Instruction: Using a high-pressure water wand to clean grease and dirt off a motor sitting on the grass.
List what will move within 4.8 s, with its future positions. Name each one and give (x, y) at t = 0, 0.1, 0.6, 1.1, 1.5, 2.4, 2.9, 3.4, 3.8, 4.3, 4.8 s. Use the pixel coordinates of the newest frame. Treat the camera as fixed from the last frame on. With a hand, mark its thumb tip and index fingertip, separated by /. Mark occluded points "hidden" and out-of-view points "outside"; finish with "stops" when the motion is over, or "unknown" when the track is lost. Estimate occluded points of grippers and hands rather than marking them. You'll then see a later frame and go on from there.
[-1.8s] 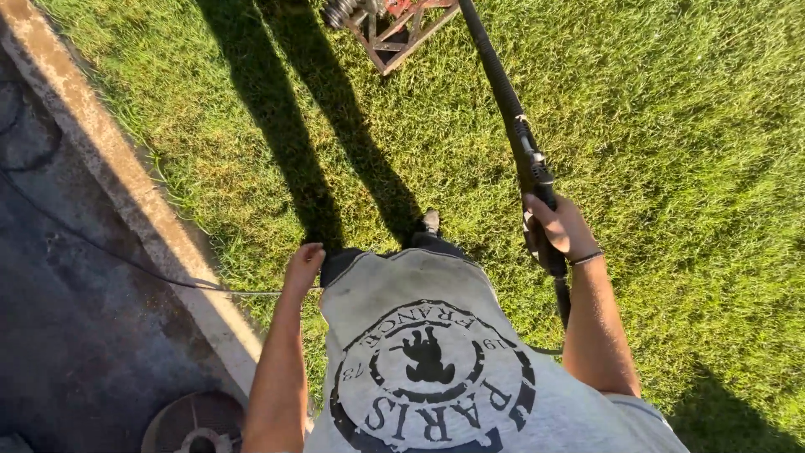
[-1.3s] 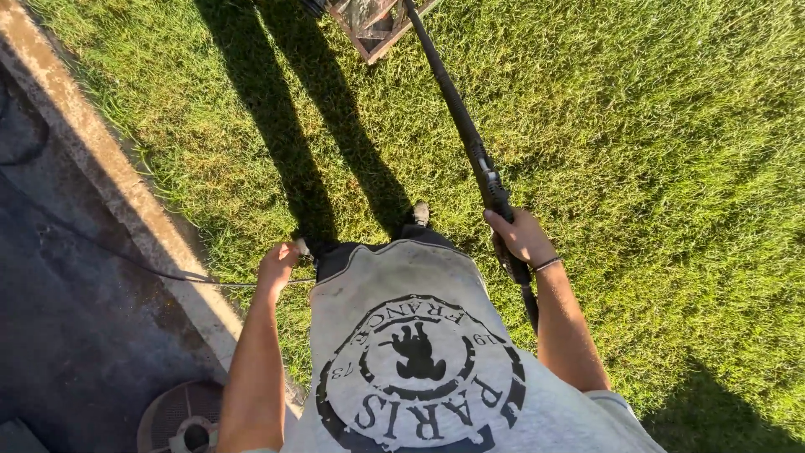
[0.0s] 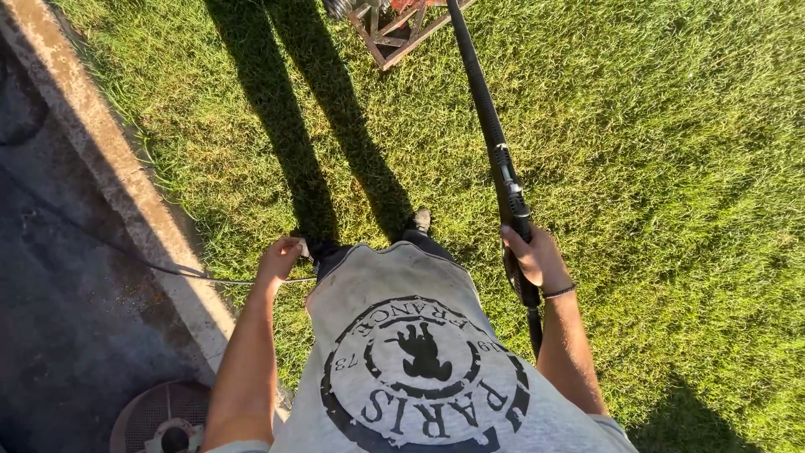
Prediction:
black pressure washer wand: (502, 154) (501, 158) (507, 144) (506, 133) (525, 130) (536, 96) (532, 101) (526, 92) (522, 89) (532, 106) (536, 106)
left hand: (302, 247)/(299, 242) (302, 251)/(299, 246) (307, 255)/(303, 249) (305, 257)/(301, 250) (306, 255)/(302, 249) (323, 252)/(319, 247) stops
right hand: (497, 231)/(504, 245) (496, 234)/(503, 248) (504, 223)/(509, 236) (503, 215)/(508, 231) (521, 208)/(526, 224) (537, 178)/(543, 195) (533, 184)/(540, 200) (528, 174)/(535, 192) (525, 174)/(532, 192) (530, 184)/(539, 201) (533, 183)/(541, 201)

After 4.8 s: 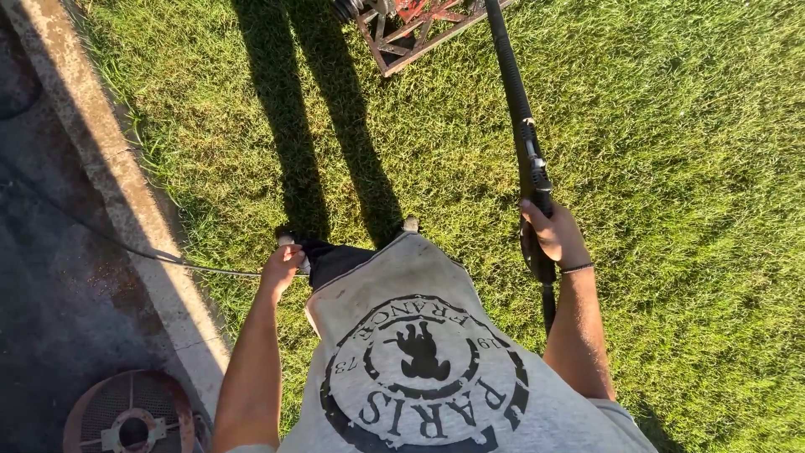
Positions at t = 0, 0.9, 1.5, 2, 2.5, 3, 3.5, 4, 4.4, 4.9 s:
black pressure washer wand: (527, 128) (489, 165) (488, 170) (502, 149) (484, 156) (474, 162) (468, 170) (450, 202) (367, 216) (328, 226)
left hand: (305, 253)/(301, 248) (304, 252)/(301, 247) (293, 250)/(292, 245) (294, 252)/(292, 244) (297, 252)/(294, 246) (296, 254)/(294, 248) (299, 255)/(297, 249) (268, 244)/(267, 239) (198, 240)/(201, 234) (165, 249)/(170, 243)
right hand: (517, 204)/(524, 222) (486, 234)/(497, 255) (484, 246)/(494, 265) (498, 227)/(505, 243) (478, 238)/(486, 254) (471, 244)/(481, 259) (470, 252)/(482, 273) (443, 279)/(455, 295) (352, 300)/(365, 315) (306, 304)/(320, 320)

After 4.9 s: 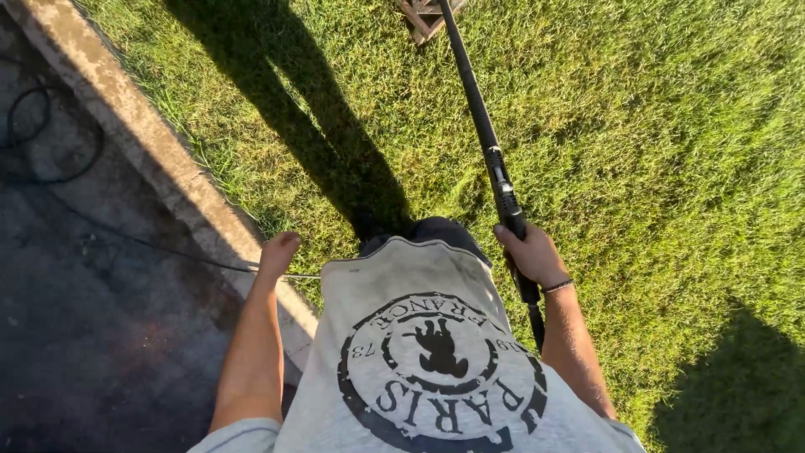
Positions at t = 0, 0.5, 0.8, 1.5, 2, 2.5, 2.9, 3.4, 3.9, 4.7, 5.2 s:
black pressure washer wand: (493, 154) (478, 153) (459, 160) (363, 158) (330, 151) (277, 92) (273, 92) (254, 64) (263, 6) outside outside
left hand: (302, 238)/(298, 235) (406, 183)/(403, 178) (450, 142)/(444, 153) (388, 161)/(388, 160) (353, 159)/(356, 154) (298, 107)/(303, 113) (296, 105)/(299, 120) (286, 72)/(290, 89) (301, 28)/(307, 50) outside outside
right hand: (491, 232)/(502, 247) (476, 224)/(481, 238) (455, 233)/(457, 251) (322, 239)/(340, 254) (286, 242)/(307, 263) (207, 174)/(244, 200) (187, 162)/(217, 189) (183, 137)/(209, 167) (172, 65)/(209, 107) outside/(203, 30) outside/(204, 12)

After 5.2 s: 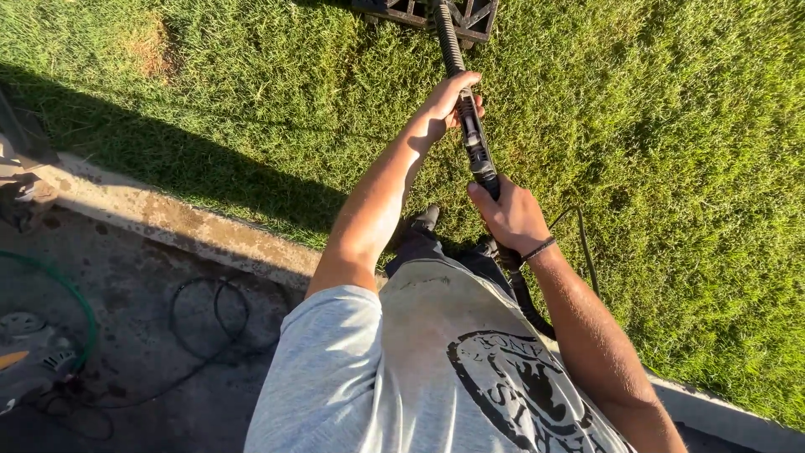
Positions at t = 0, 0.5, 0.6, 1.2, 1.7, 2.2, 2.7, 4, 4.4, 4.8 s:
black pressure washer wand: (464, 98) (463, 104) (464, 106) (464, 112) (457, 107) (452, 91) (465, 116) (308, 63) (310, 72) (309, 45)
left hand: (478, 78)/(479, 84) (477, 83)/(477, 90) (477, 85)/(477, 92) (478, 91)/(476, 99) (471, 87)/(469, 93) (466, 75)/(465, 81) (480, 102)/(478, 111) (324, 53)/(338, 73) (327, 68)/(340, 84) (328, 47)/(340, 60)
right hand: (472, 189)/(484, 204) (469, 195)/(482, 209) (470, 197)/(484, 212) (470, 206)/(487, 220) (462, 192)/(475, 206) (455, 175)/(472, 191) (475, 207)/(493, 220) (252, 152)/(291, 171) (249, 160)/(276, 191) (250, 140)/(276, 169)

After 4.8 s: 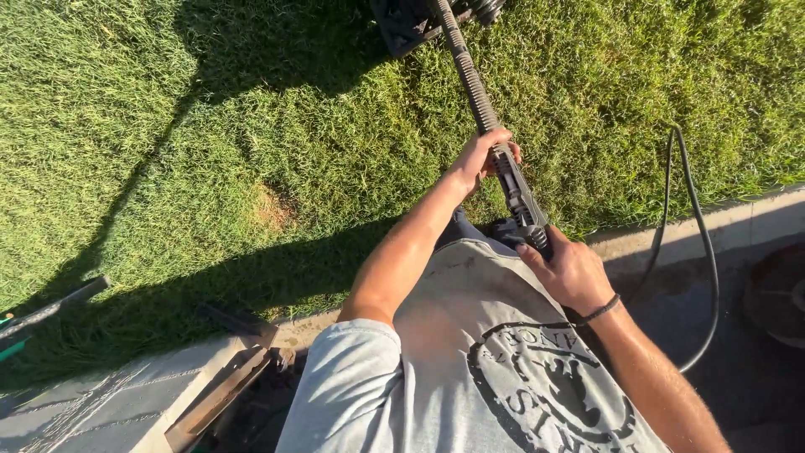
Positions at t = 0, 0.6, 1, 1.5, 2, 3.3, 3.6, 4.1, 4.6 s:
black pressure washer wand: (497, 145) (490, 144) (492, 141) (478, 141) (465, 151) (510, 113) (540, 135) (575, 197) (570, 197)
left hand: (513, 134)/(512, 133) (505, 132)/(503, 131) (506, 129)/(503, 128) (488, 131)/(488, 126) (468, 139)/(475, 131) (522, 91)/(520, 93) (546, 112)/(550, 123) (582, 174)/(581, 193) (581, 174)/(578, 191)
right hand: (523, 252)/(546, 257) (512, 249)/(537, 254) (517, 249)/(541, 252) (505, 247)/(535, 244) (491, 253)/(523, 244) (523, 225)/(549, 232) (562, 260)/(584, 271) (605, 351)/(611, 360) (604, 350)/(623, 330)

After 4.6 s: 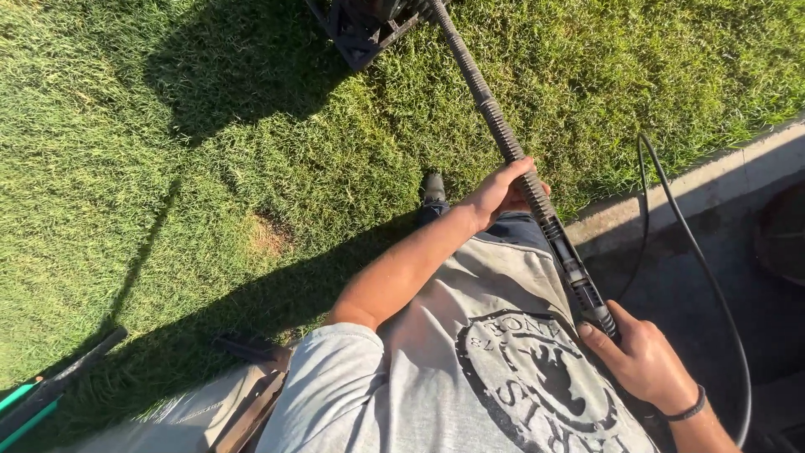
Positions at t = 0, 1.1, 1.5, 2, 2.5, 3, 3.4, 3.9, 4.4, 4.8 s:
black pressure washer wand: (528, 184) (536, 200) (574, 192) (610, 178) (513, 174) (437, 154) (443, 161) (427, 147) (423, 147) (421, 141)
left hand: (533, 160)/(535, 177) (541, 185)/(540, 204) (570, 173)/(563, 182) (604, 158)/(591, 167) (517, 156)/(508, 162) (449, 141)/(447, 150) (455, 143)/(455, 152) (439, 131)/(439, 137) (436, 129)/(436, 134) (436, 126)/(436, 131)
right hand: (583, 330)/(605, 306) (595, 325)/(602, 338) (645, 286)/(655, 296) (698, 263)/(691, 261) (573, 255)/(581, 251) (464, 233)/(485, 243) (461, 236)/(487, 249) (452, 231)/(479, 240) stops

